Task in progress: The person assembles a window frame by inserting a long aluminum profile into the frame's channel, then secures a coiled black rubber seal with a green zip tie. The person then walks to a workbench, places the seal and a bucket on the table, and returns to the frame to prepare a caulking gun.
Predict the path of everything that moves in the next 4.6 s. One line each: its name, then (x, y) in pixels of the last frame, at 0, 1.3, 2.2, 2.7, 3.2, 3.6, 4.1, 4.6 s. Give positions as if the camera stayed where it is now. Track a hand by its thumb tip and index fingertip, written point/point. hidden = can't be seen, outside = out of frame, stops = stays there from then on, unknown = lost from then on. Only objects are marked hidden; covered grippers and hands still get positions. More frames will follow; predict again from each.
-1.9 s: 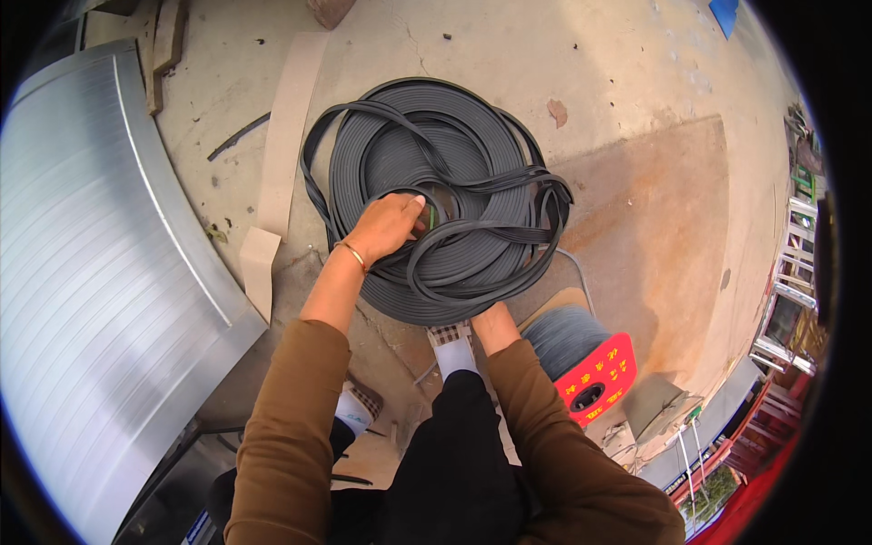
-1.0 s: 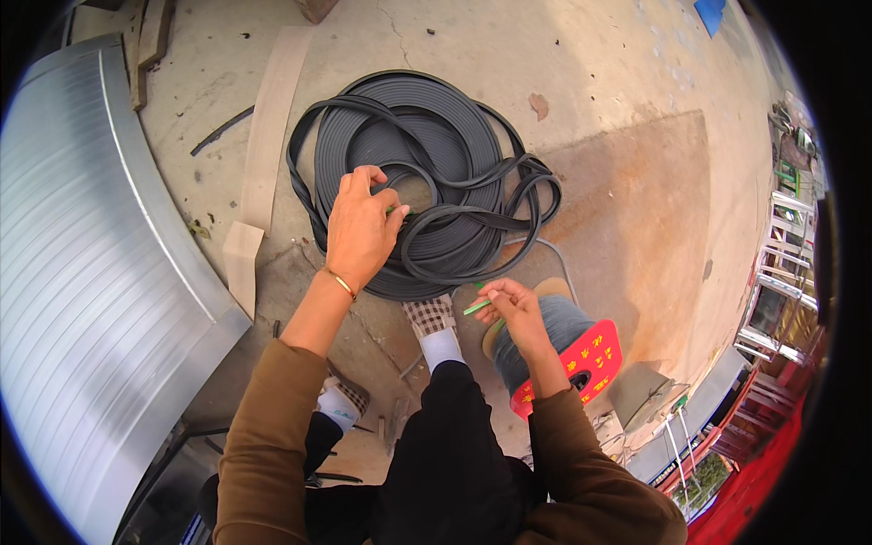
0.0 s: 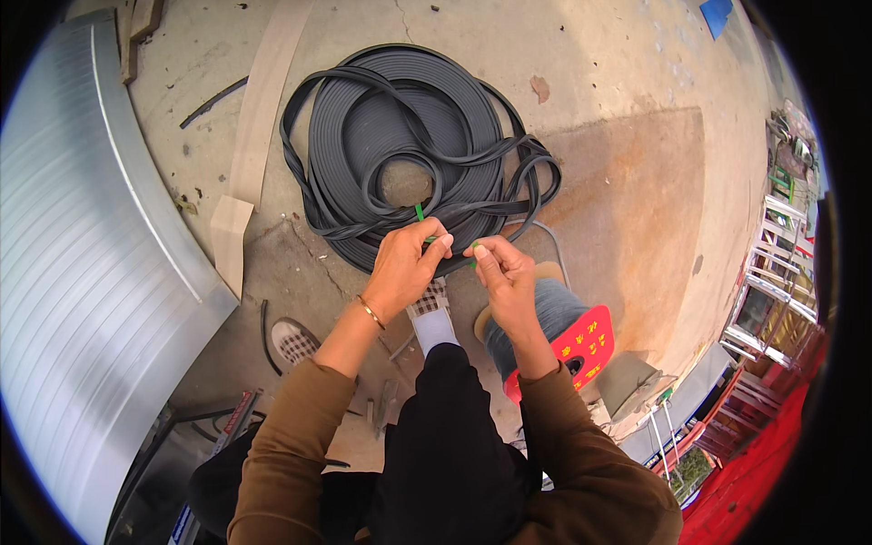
green plastic tie: (425, 225) (452, 232) (440, 241) (437, 236) (440, 221) (427, 222) (430, 207) (442, 224)
left hand: (449, 240)/(441, 246) (441, 229)/(445, 225) (432, 227)/(436, 223) (428, 219)/(430, 215) (429, 195)/(430, 188) (413, 188)/(413, 180) (417, 197)/(417, 188) (432, 209)/(438, 201)
right hand: (479, 244)/(469, 250) (467, 220)/(469, 216) (438, 232)/(438, 234) (431, 244)/(450, 245) (444, 246)/(453, 252) (434, 241)/(431, 241) (429, 217)/(431, 213) (442, 218)/(442, 220)

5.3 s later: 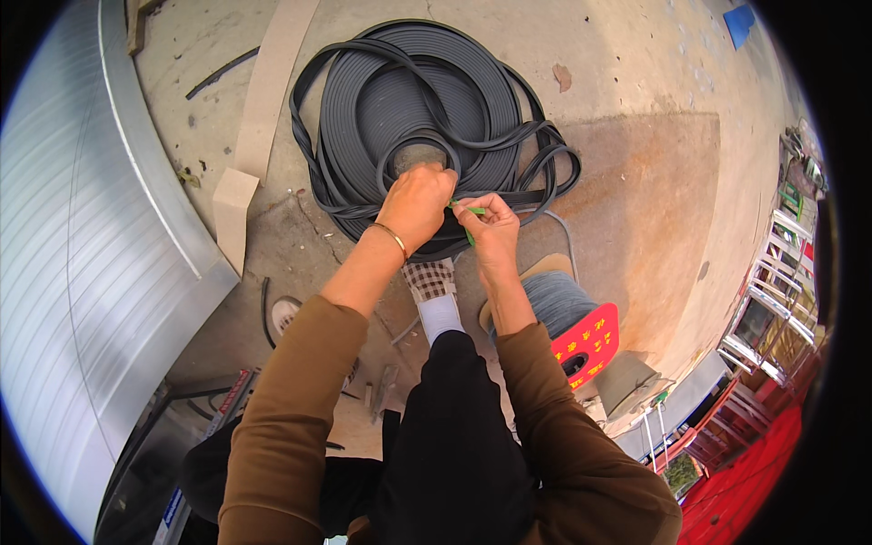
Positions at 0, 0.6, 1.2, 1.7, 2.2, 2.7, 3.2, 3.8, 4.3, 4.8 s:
coiled black rubber seal: (420, 134) (420, 134) (420, 134) (420, 134) (420, 134) (419, 134) (418, 141) (266, 384) (300, 541) hidden
green plastic tie: (470, 213) (473, 203) (458, 207) (457, 213) (457, 213) (458, 213) (453, 219) (256, 436) hidden hidden
red spool of gray weatherstrip: (564, 327) (564, 327) (564, 327) (564, 327) (554, 334) (555, 332) (552, 335) (530, 327) (505, 302) (505, 302)
left hand: (442, 197)/(443, 196) (453, 195)/(452, 193) (452, 186)/(455, 186) (446, 183)/(445, 162) (443, 246)/(440, 179) (466, 224)/(431, 180) (455, 227)/(416, 200) (292, 424)/(188, 385) outside/(139, 507) unknown
right hand: (458, 205)/(466, 209) (465, 201)/(471, 195) (467, 200)/(474, 199) (479, 256)/(487, 247) (536, 359)/(555, 368) (536, 360)/(552, 366) (524, 357)/(539, 369) (515, 359)/(525, 365) (486, 523)/(477, 532) (592, 532)/(577, 536)

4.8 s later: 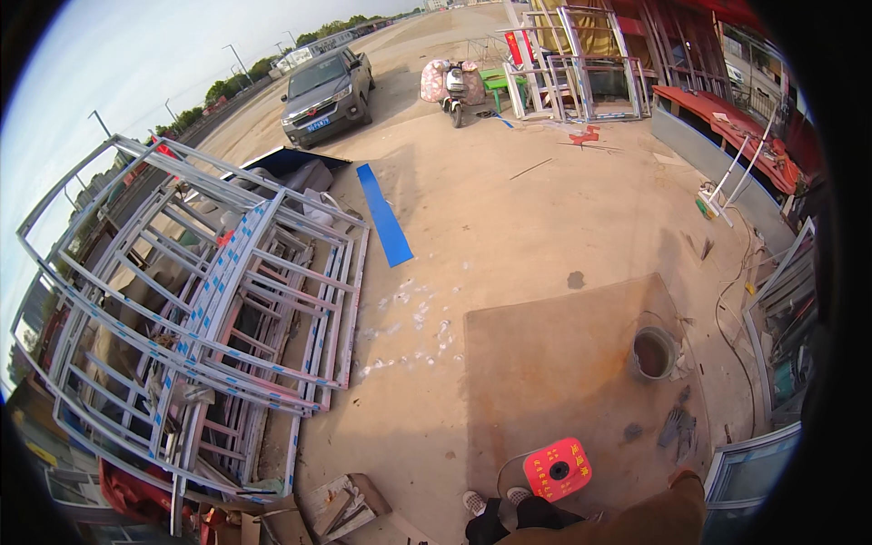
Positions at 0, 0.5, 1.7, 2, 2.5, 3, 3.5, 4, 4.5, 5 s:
coiled black rubber seal: (443, 539) (406, 493) (512, 264) (544, 236) (600, 215) (646, 189) (683, 187) (707, 180) (727, 181) (737, 167)
green plastic tie: hidden hidden hidden hidden (598, 207) (643, 179) (682, 181) (706, 172) (723, 167) (738, 162)
left hand: (444, 477)/(437, 493) (474, 424)/(459, 438) (555, 250)/(537, 274) (581, 226)/(564, 249) (602, 196)/(585, 214) (648, 173)/(633, 185) (682, 170)/(671, 182) (705, 163)/(695, 172) (726, 167)/(718, 177) (736, 155)/(731, 165)
right hand: (649, 458)/(647, 469) (627, 505)/(620, 512) (643, 414)/(638, 416) (669, 377)/(671, 383) (698, 317)/(694, 318) (733, 299)/(733, 303) (756, 260)/(755, 260) (778, 243)/(777, 244) (787, 193)/(787, 195) (785, 181)/(784, 183)

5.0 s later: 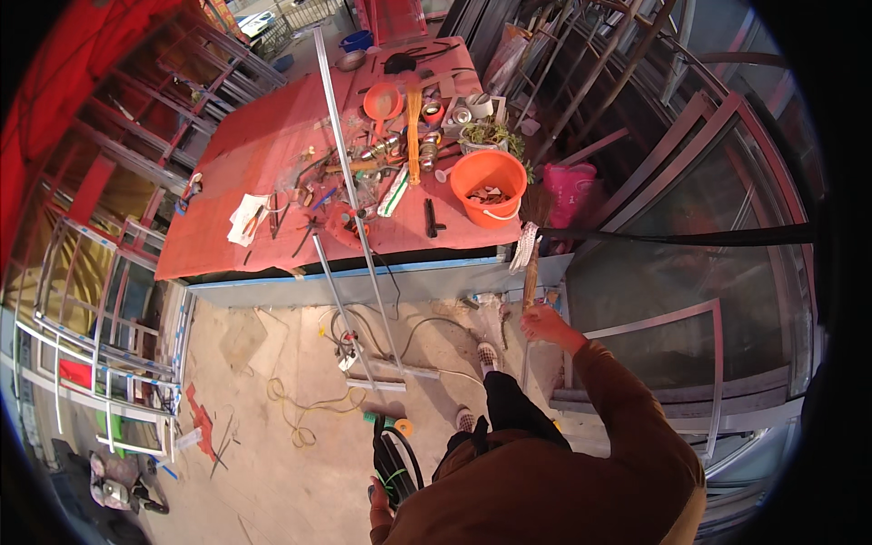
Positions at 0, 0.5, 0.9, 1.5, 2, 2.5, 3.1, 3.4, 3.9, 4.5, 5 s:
coiled black rubber seal: (392, 463) (405, 435) (415, 428) (399, 403) (394, 327) (414, 240) (451, 232) (450, 213) stops
green plastic tie: (392, 478) (399, 442) (406, 437) (393, 397) (388, 323) (406, 210) (464, 186) (458, 163) stops
orange plastic bucket: (489, 188) (489, 188) (489, 188) (489, 188) (493, 192) (522, 186) (572, 188) (563, 184) (525, 161) (460, 68) (451, 78)
black pen-shaped power tool: (432, 218) (432, 218) (432, 218) (427, 228) (537, 182) (566, 183) (613, 200) (605, 196) (571, 168) (507, 68) (477, 85)
left hand: (372, 472)/(382, 482) (376, 438)/(389, 455) (387, 433)/(404, 450) (370, 401)/(392, 414) (363, 329)/(381, 332) (391, 224)/(409, 229) (473, 202)/(471, 220) (466, 176)/(467, 197) (451, 205)/(452, 211) (438, 200)/(423, 182) (438, 202)/(426, 186)
right hand: (523, 320)/(521, 324) (444, 240)/(445, 230) (443, 236)/(446, 229) (421, 231)/(432, 227) (523, 186)/(533, 186) (554, 184)/(554, 186) (603, 198)/(605, 199) (596, 191)/(596, 193) (560, 167)/(559, 165) (492, 59)/(495, 63) (466, 76)/(468, 81)

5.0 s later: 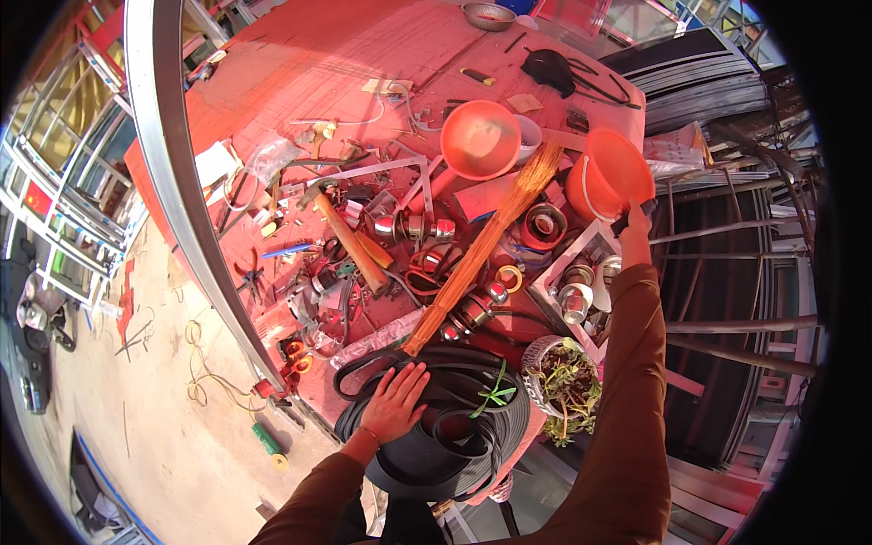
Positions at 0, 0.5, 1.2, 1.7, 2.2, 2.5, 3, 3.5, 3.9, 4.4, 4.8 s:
black pen-shaped power tool: (631, 218) (641, 254) (472, 526) (354, 529) (227, 528) outside outside outside outside outside hidden
left hand: (424, 406)/(427, 372) (429, 407)/(430, 369) (305, 493)/(302, 487) outside outside outside outside outside outside outside outside
right hand: (629, 193)/(626, 202) (647, 221)/(639, 238) (453, 510)/(460, 515) (335, 521)/(335, 515) (223, 531)/(226, 525) outside outside outside outside outside unknown

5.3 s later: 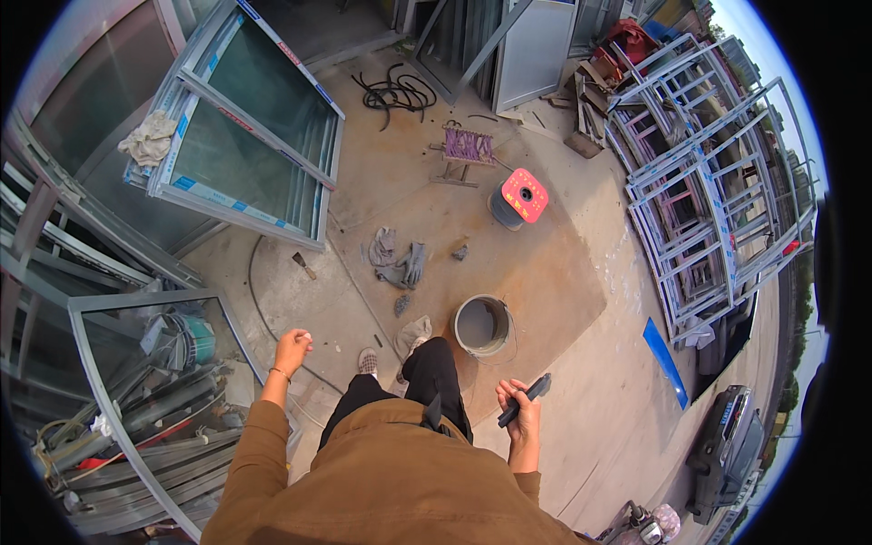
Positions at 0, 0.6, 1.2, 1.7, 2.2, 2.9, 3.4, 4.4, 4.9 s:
black pen-shaped power tool: (525, 399) (558, 162) (440, 72) (388, 72) (372, 133) (353, 180) (356, 183) (410, 155) (400, 195)
small black window latch: hidden hidden hidden hidden (347, 217) (358, 240) (379, 220) (439, 168) (412, 197)
left hand: (308, 335)/(309, 334) (371, 315)/(369, 323) (395, 190)/(393, 202) (428, 194)/(430, 204) (432, 199)/(431, 203) (363, 250)/(359, 249) (360, 248)/(358, 247) (443, 165)/(443, 166) (415, 196)/(415, 198)
right hand: (514, 389)/(513, 381) (546, 155)/(542, 155) (426, 69)/(428, 74) (383, 79)/(384, 81) (369, 143)/(371, 143) (351, 187)/(357, 186) (354, 189)/(358, 191) (424, 157)/(419, 164) (412, 198)/(408, 201)

